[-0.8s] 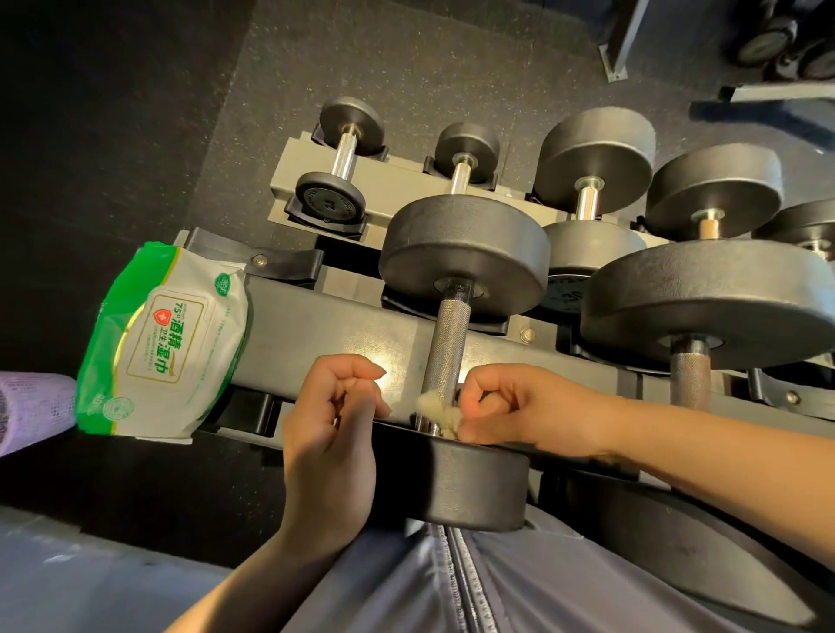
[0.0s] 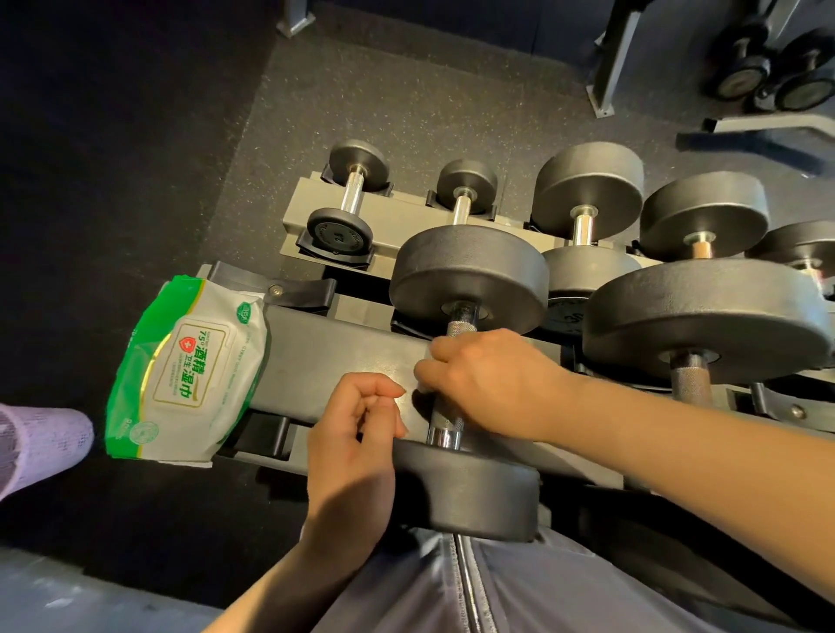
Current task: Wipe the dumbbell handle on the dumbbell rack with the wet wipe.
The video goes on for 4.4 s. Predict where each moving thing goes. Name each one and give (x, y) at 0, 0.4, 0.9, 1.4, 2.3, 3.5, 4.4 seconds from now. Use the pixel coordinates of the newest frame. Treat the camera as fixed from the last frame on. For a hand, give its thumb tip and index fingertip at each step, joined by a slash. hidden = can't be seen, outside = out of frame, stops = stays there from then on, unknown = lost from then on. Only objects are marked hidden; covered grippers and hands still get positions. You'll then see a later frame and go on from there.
crumpled white wet wipe: (437, 402) (431, 390) (432, 401) (455, 317) (477, 427) (447, 315) hidden
left hand: (389, 397)/(410, 387) (391, 403)/(412, 403) (395, 400)/(416, 403) (394, 402)/(415, 404) (397, 404)/(416, 408) (399, 406)/(403, 404) (381, 399)/(395, 407)
right hand: (458, 402)/(445, 392) (433, 393)/(431, 378) (426, 409)/(415, 388) (453, 347)/(447, 331) (479, 432)/(456, 433) (440, 369)/(433, 360) (413, 345)/(386, 326)

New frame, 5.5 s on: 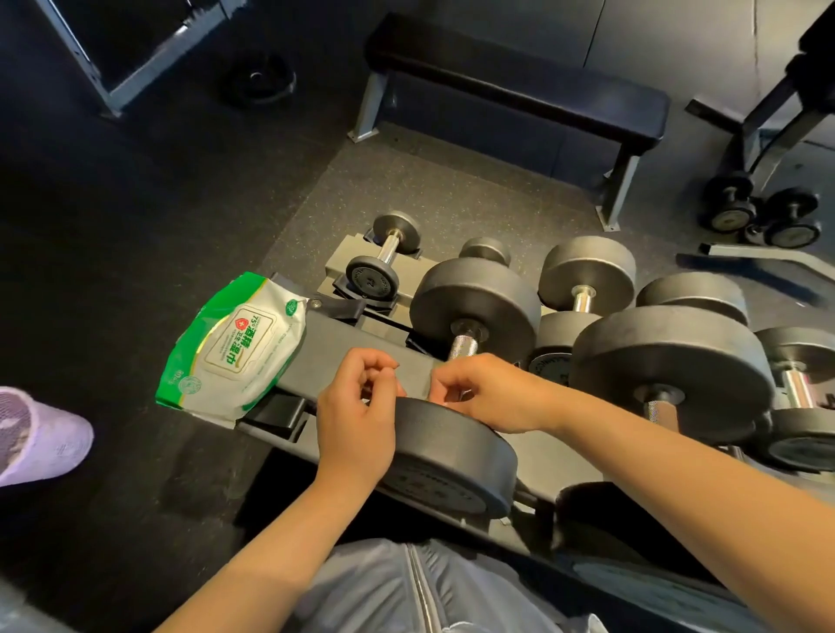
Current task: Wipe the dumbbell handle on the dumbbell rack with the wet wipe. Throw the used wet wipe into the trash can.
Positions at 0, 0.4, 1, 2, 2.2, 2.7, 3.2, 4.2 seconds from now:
crumpled white wet wipe: hidden (451, 337) hidden hidden hidden (406, 370) outside outside
left hand: (384, 370)/(396, 374) (386, 367)/(398, 372) (389, 368)/(398, 375) (383, 369)/(395, 375) (382, 370)/(395, 373) (380, 368)/(382, 365) outside outside
right hand: (433, 413)/(434, 417) (476, 355)/(465, 348) (433, 405)/(431, 408) (430, 404)/(428, 412) (438, 389)/(425, 386) (426, 364)/(409, 364) outside outside

